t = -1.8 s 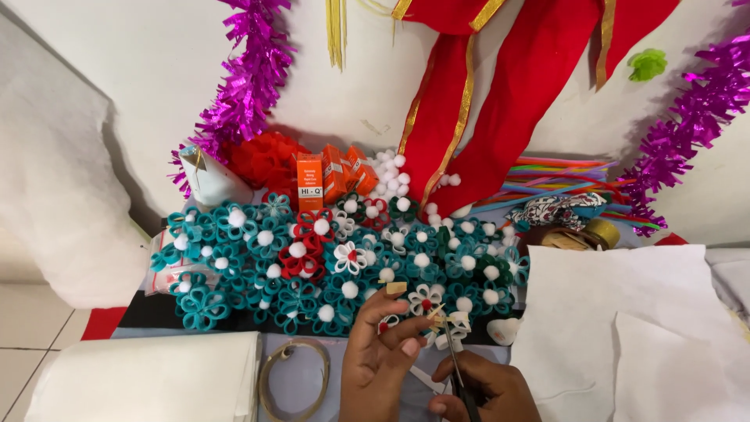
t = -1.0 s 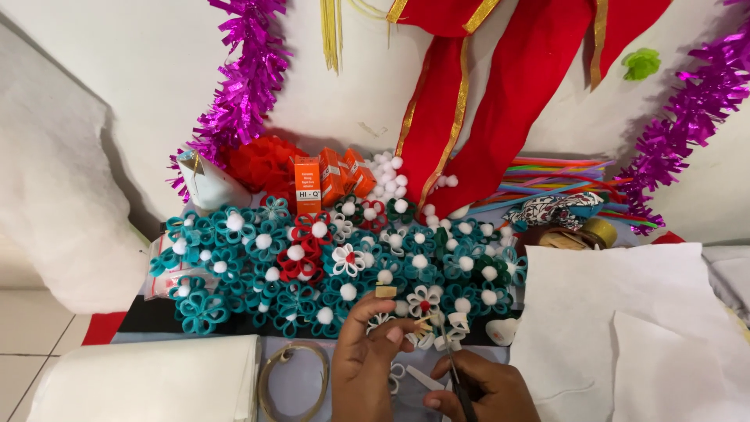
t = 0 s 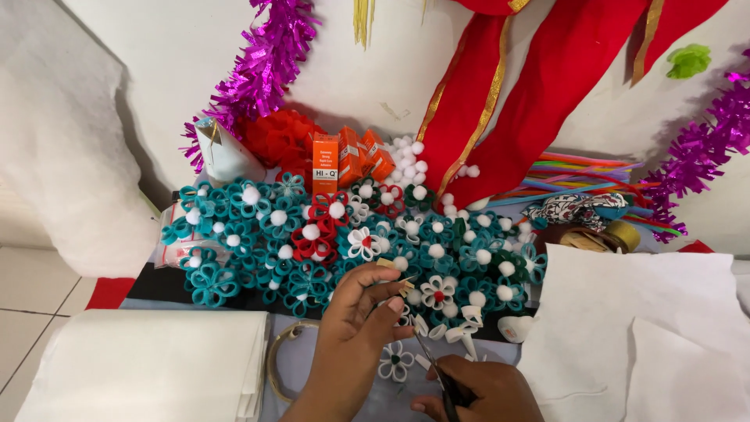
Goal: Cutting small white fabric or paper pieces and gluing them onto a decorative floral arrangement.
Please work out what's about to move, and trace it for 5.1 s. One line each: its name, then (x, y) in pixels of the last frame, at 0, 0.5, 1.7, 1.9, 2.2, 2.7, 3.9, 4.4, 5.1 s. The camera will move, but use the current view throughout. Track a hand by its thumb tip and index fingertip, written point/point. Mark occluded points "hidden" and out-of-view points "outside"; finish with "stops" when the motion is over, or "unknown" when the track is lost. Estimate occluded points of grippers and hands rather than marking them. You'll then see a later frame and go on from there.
black-handled scissors: (438, 370) (452, 387) (470, 380) (473, 379) (466, 375) (461, 381) (460, 376) (465, 399) (453, 417)
small beige tape piece: (386, 264) (407, 273) (390, 264) (395, 269) (407, 285) (412, 286) (419, 287) (401, 271) hidden
small beige tape piece: (405, 286) (427, 299) (412, 300) (409, 302) hidden hidden hidden hidden hidden
small beige tape piece: (427, 313) (420, 312) (424, 325) (426, 323) (429, 320) (438, 330) (440, 331) hidden hidden
left hand: (397, 296)/(398, 276) (423, 322)/(425, 295) (415, 315)/(411, 281) (407, 319)/(411, 286) (418, 321)/(424, 301) (426, 327)/(438, 303) (432, 334)/(444, 305) (405, 306)/(415, 282) (410, 310)/(425, 284)
right hand: (416, 403)/(430, 382) (451, 407)/(442, 421) unknown

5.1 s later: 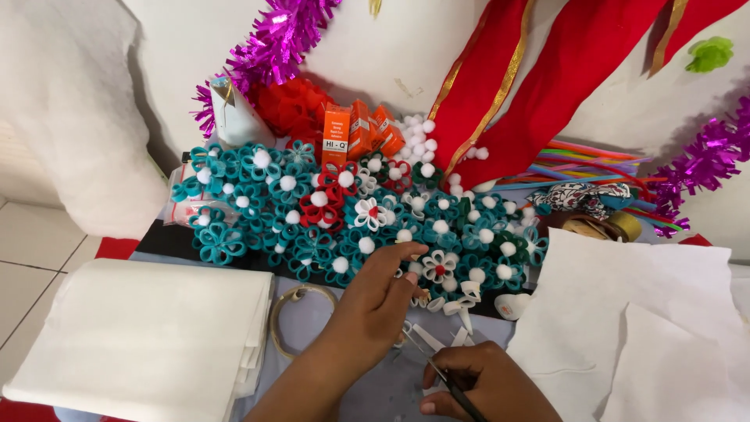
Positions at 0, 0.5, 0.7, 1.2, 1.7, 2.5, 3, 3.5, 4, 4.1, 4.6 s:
black-handled scissors: (443, 376) (446, 383) (447, 383) (456, 370) (449, 374) (466, 370) (462, 405) (468, 352) (461, 349) (463, 349) (482, 350)
small beige tape piece: hidden hidden hidden (412, 238) (424, 247) (428, 254) (417, 240) (420, 242) (419, 240) (414, 237) (398, 234)
small beige tape piece: hidden hidden hidden (426, 283) (434, 292) (446, 300) (440, 280) (439, 274) (438, 271) (433, 268) (411, 259)
small beige tape piece: hidden hidden hidden hidden hidden (446, 326) (442, 316) (447, 308) (444, 300) (442, 300) (416, 288)
left hand: (410, 270)/(426, 249) (424, 289)/(444, 259) (427, 300)/(457, 272) (411, 279)/(428, 249) (421, 294)/(444, 264) (428, 321)/(442, 288) (426, 302)/(432, 270) (414, 286)/(421, 250) (422, 288)/(427, 258) (418, 282)/(420, 254) (377, 253)/(384, 229)
right hand: (415, 394)/(426, 395) (416, 398)/(430, 403) (419, 397)/(431, 412) (438, 390)/(432, 397) (433, 389)/(429, 404) (505, 379)/(462, 411) (456, 412)/outside (483, 377)/(441, 381) (454, 369)/(435, 374) (456, 367)/(434, 368) (436, 350)/(451, 309)

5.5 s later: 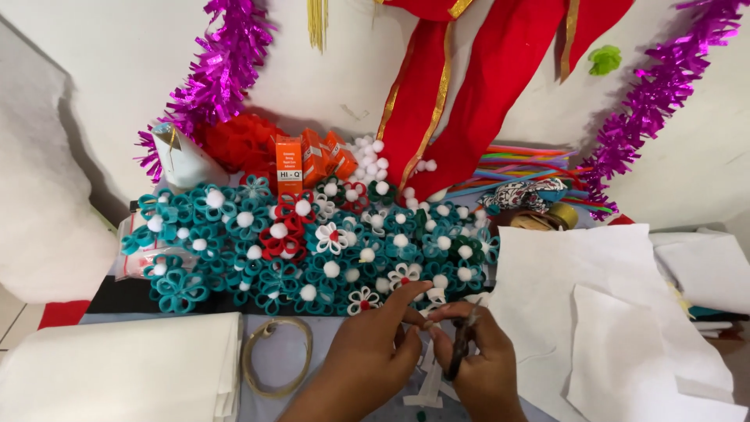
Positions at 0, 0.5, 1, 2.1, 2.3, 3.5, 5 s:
black-handled scissors: (462, 338) (451, 343) (452, 346) (477, 330) (479, 331) (425, 346) (430, 339)
small beige tape piece: hidden hidden hidden hidden hidden (398, 290) (412, 298)
left hand: (420, 329)/(431, 282) (418, 329)/(429, 274) (420, 325)/(432, 284) (424, 328)/(426, 321) (423, 331)/(424, 328) (391, 292)/(395, 301) (405, 295)/(408, 307)
right hand: (436, 329)/(442, 313) (436, 328)/(439, 320) (441, 322)/(445, 320) (440, 329)/(451, 322) (440, 330)/(453, 321) (401, 361)/(418, 345) (404, 353)/(418, 345)

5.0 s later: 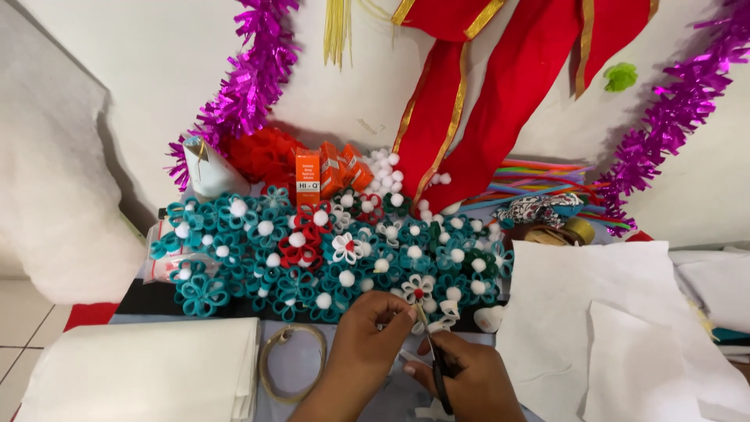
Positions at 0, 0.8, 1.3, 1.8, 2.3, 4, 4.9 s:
black-handled scissors: (435, 352) (430, 341) (433, 351) (440, 369) (455, 365) hidden (468, 381)
small beige tape piece: (417, 311) (413, 303) (407, 282) (408, 285) (405, 279) (432, 298) (428, 294)
small beige tape piece: hidden hidden hidden hidden (415, 321) (433, 345) (434, 342)
left hand: (410, 307)/(413, 319) (406, 306)/(410, 318) (397, 295)/(410, 288) (406, 306)/(412, 289) (399, 301)/(404, 281) (425, 339)/(434, 301) (428, 336)/(427, 295)
right hand: (409, 365)/(423, 358) (411, 360)/(423, 349) (409, 372)/(419, 358) (414, 390)/(423, 382) (429, 383)/(430, 379) unknown

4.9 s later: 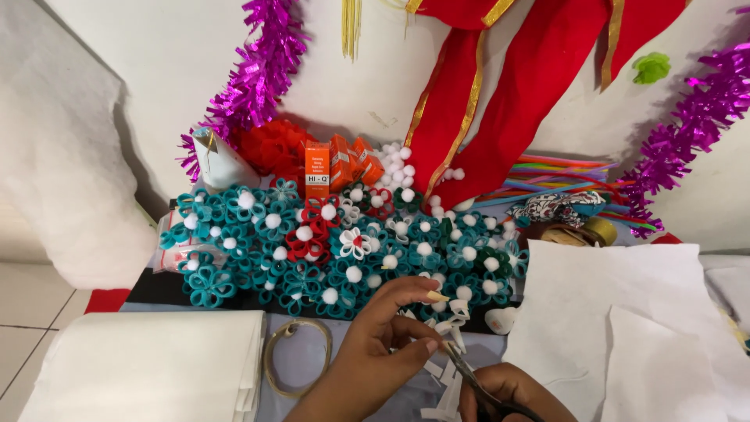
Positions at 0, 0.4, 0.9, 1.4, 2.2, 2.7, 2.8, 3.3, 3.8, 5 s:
black-handled scissors: (477, 387) (472, 392) (470, 397) (466, 385) (446, 379) (445, 371) (435, 366) (431, 362) stops
small beige tape piece: (437, 295) (440, 300) (441, 297) (430, 287) (415, 273) (371, 261) (367, 266) (374, 273) stops
small beige tape piece: hidden hidden (443, 322) (441, 298) (420, 299) (397, 267) (396, 266) (407, 275) stops
small beige tape piece: (441, 346) (441, 344) (443, 336) (445, 328) (437, 329) (422, 297) (422, 294) (435, 304) stops
left hand: (435, 339)/(435, 297) (443, 346)/(442, 302) (434, 345)/(441, 302) (433, 335)/(424, 290) (427, 322)/(416, 277) (392, 303)/(375, 269) (391, 313)/(368, 272) (394, 313)/(379, 278) stops
right hand: (493, 402)/(469, 418) (495, 407)/outside (488, 413)/outside (487, 406)/outside (444, 400)/(426, 411) (414, 386)/(426, 375) (406, 390)/(418, 377) (400, 380)/(409, 374) (398, 378)/(410, 372) (396, 379)/(405, 368)

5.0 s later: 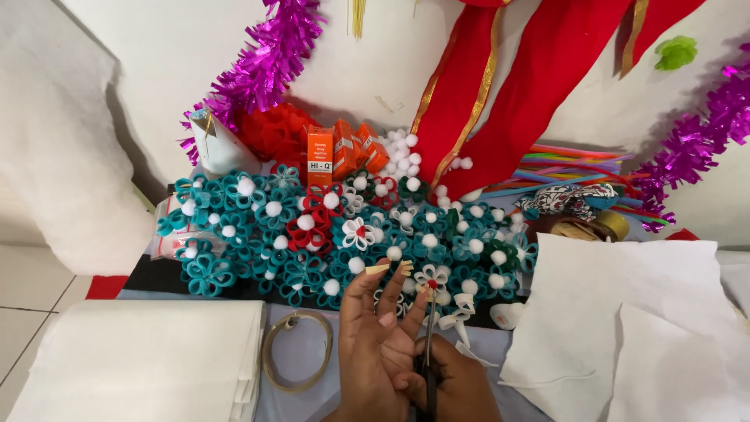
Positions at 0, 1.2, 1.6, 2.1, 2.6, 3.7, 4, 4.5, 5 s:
black-handled scissors: (427, 355) (450, 381) (442, 393) (442, 392) (474, 373) (461, 358) (460, 356) (503, 343) (493, 346)
small beige tape piece: (376, 268) (421, 261) (434, 271) hidden hidden hidden hidden hidden hidden
small beige tape piece: (405, 268) hidden hidden (421, 293) (411, 263) (431, 302) (430, 298) hidden hidden
left hand: (393, 309)/(380, 272) (412, 301)/(422, 260) (416, 310)/(436, 271) (411, 328)/(425, 288) (404, 305)/(405, 262) (424, 300)/(431, 307) (424, 298)/(428, 306) (450, 332)/(455, 336) (447, 341)/(459, 336)
right hand: (392, 372)/(403, 360) (427, 405)/(441, 392) (418, 415)/(434, 406) (446, 405)/outside (452, 400)/(444, 393) (425, 378)/(441, 362) (424, 378)/(442, 362) (464, 343)/(470, 331) (463, 337)/(473, 329)

